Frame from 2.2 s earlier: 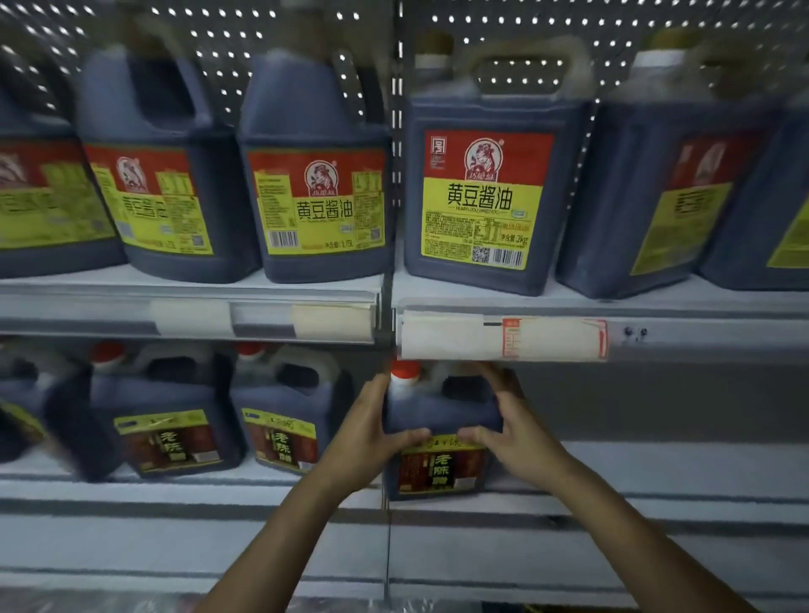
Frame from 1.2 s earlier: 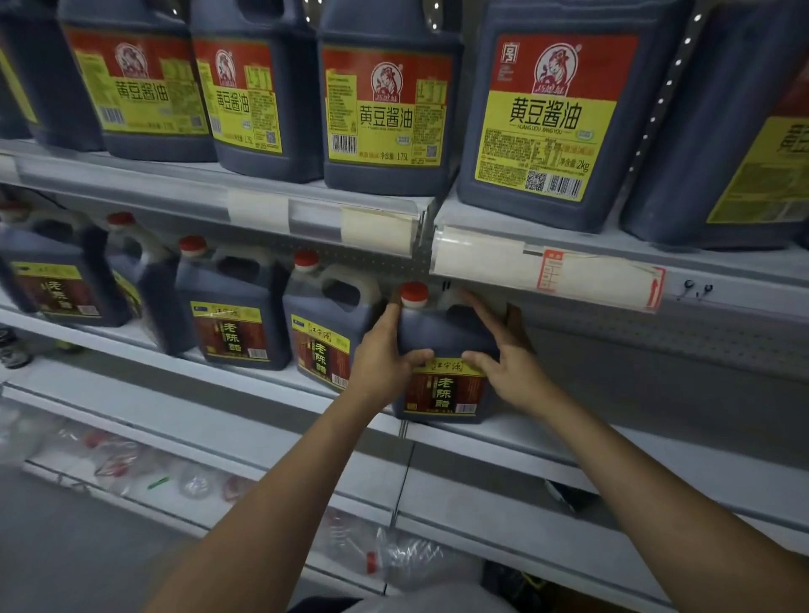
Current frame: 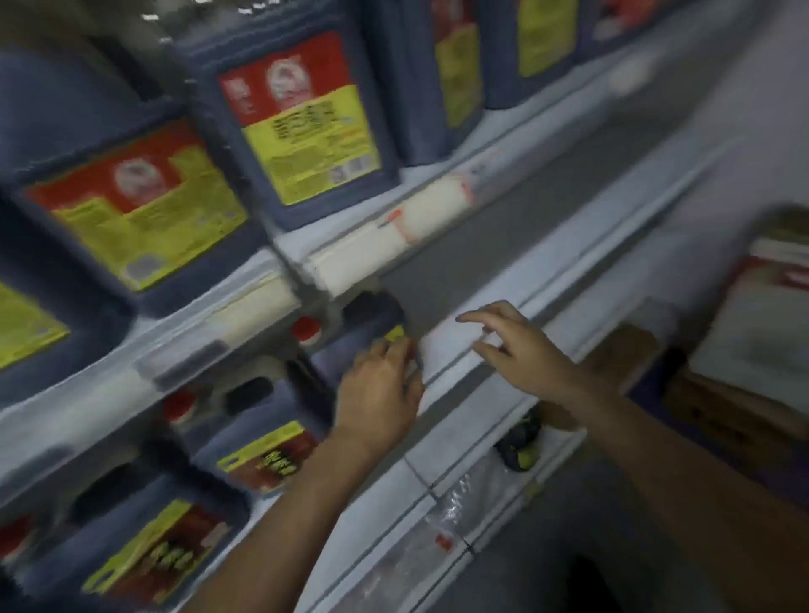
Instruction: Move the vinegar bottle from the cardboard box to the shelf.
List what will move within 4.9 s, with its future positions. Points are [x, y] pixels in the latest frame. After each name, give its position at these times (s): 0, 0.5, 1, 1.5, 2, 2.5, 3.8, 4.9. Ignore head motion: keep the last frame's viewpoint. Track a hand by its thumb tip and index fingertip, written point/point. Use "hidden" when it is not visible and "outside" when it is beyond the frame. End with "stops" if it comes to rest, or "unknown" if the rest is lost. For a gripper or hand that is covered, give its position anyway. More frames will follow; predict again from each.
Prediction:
gold-capped rice vinegar bottle with cap sticker: hidden outside outside outside outside outside hidden [638, 443]
left hand: [417, 371]/[414, 347] outside unknown
right hand: [474, 345]/[458, 320] outside unknown

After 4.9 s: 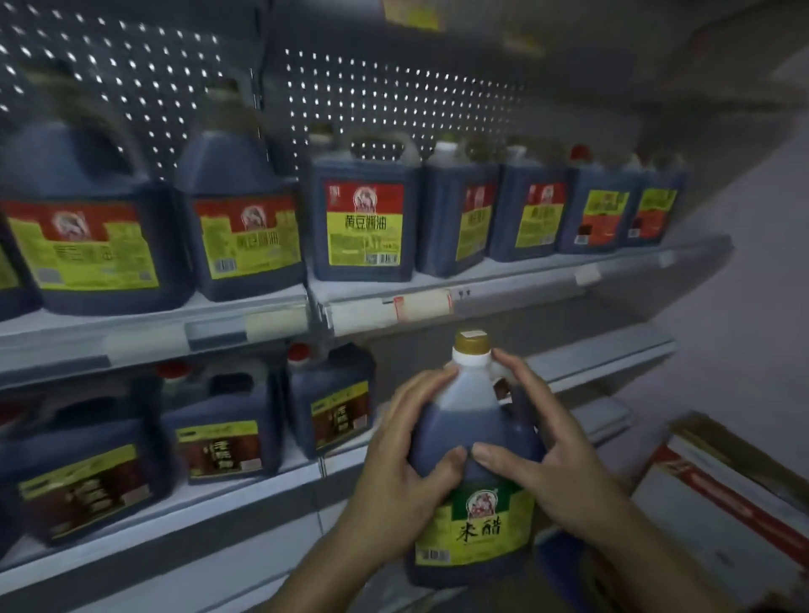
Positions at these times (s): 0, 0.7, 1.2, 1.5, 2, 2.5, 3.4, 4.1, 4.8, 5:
gold-capped rice vinegar bottle with cap sticker: [473, 468] [456, 376] [426, 372] [420, 375] [417, 375] stops
left hand: [464, 441]/[460, 374] [462, 365]/[437, 325] [427, 357]/[418, 337] [421, 359]/[411, 324] [413, 365]/[403, 326] [415, 362]/[403, 332] [537, 467]/[559, 456] unknown
right hand: [476, 442]/[492, 356] [458, 371]/[452, 322] [430, 360]/[432, 317] [424, 361]/[425, 323] [423, 365]/[429, 319] [424, 367]/[428, 325] [578, 497]/[579, 468] unknown

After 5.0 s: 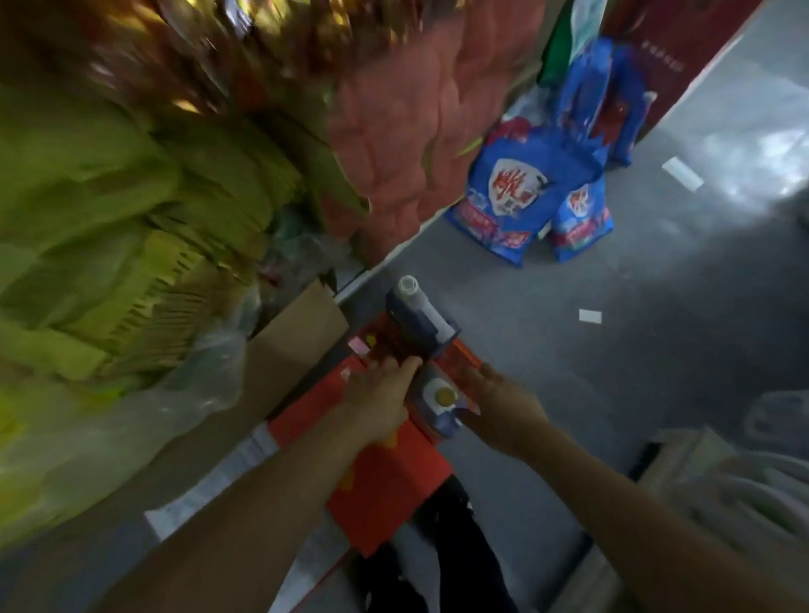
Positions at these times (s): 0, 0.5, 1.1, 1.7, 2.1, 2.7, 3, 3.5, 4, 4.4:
left hand: [400, 401]/[416, 354] [423, 423]/[434, 368] unknown
right hand: [453, 407]/[457, 363] [437, 435]/[450, 382] unknown

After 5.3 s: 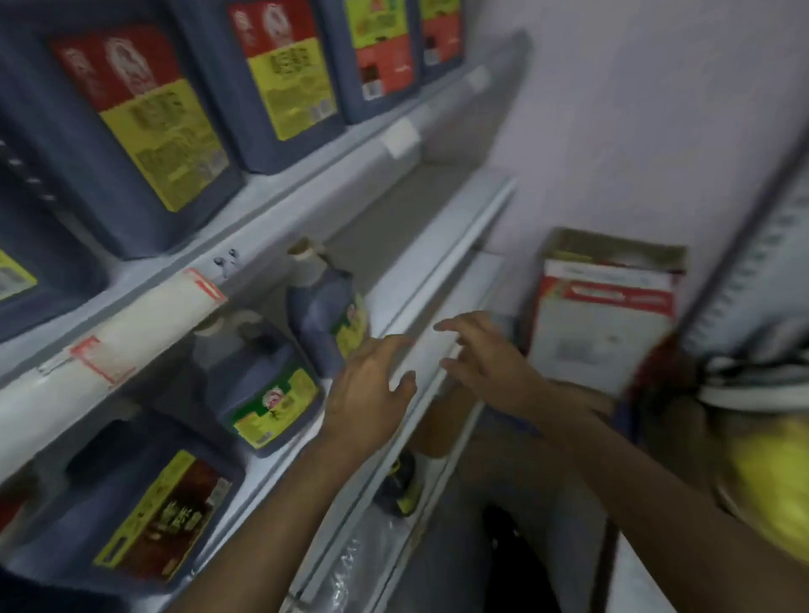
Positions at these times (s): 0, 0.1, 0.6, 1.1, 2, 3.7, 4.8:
left hand: [407, 371]/[410, 337] [460, 395]/[463, 362] outside outside outside outside outside/[301, 512]
right hand: [440, 359]/[433, 328] [489, 395]/[483, 365] outside outside outside unknown

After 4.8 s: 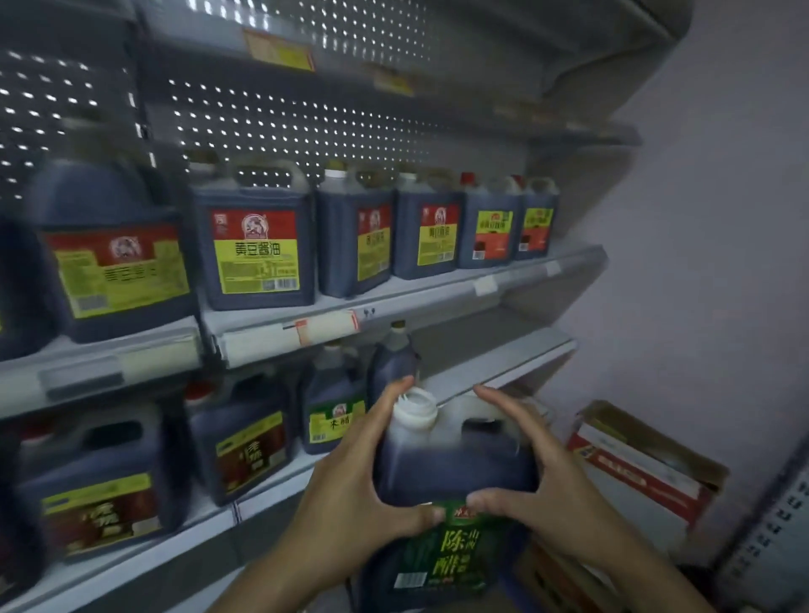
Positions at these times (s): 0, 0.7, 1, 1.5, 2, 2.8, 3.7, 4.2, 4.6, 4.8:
white-capped vinegar jug with dark green label: [449, 506] [474, 374] [472, 355] [452, 354] [447, 356] [442, 354] [444, 359] stops
left hand: [447, 513]/[406, 376] [481, 365]/[450, 315] [480, 349]/[456, 310] [462, 352]/[430, 319] [453, 353]/[430, 319] [452, 352]/[440, 318] [451, 357]/[455, 316] [397, 372]/[398, 346] [258, 399]/[260, 381] [158, 442]/[151, 425]
right hand: [472, 500]/[479, 395] [485, 366]/[481, 318] [484, 346]/[478, 304] [466, 345]/[456, 308] [464, 345]/[456, 309] [461, 342]/[450, 312] [466, 344]/[464, 312] [419, 364]/[417, 345] [274, 385]/[272, 380] [185, 435]/[180, 431]

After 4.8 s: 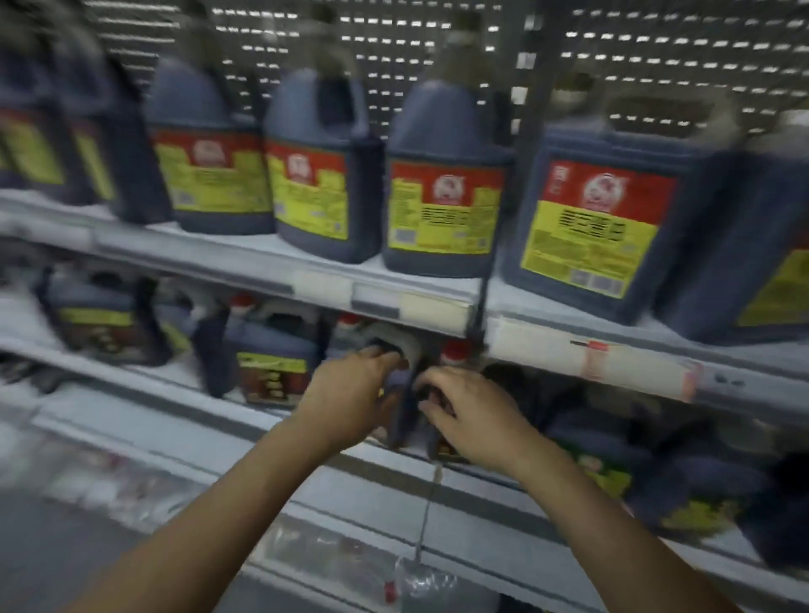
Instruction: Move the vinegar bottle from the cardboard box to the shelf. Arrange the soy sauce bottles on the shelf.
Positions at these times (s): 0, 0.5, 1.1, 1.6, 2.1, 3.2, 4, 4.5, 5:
rounded soy sauce jug with red and yellow label: [44, 124] [44, 124] [44, 124] [44, 124] [44, 124] [44, 124] [44, 124] [39, 124] [22, 118]
left hand: [400, 386]/[403, 366] [26, 425]/[35, 392] outside outside outside outside outside [7, 106]/outside outside
right hand: [420, 395]/[419, 387] [116, 391]/[100, 380] outside outside outside outside outside [9, 113]/[22, 31] [3, 114]/[14, 27]

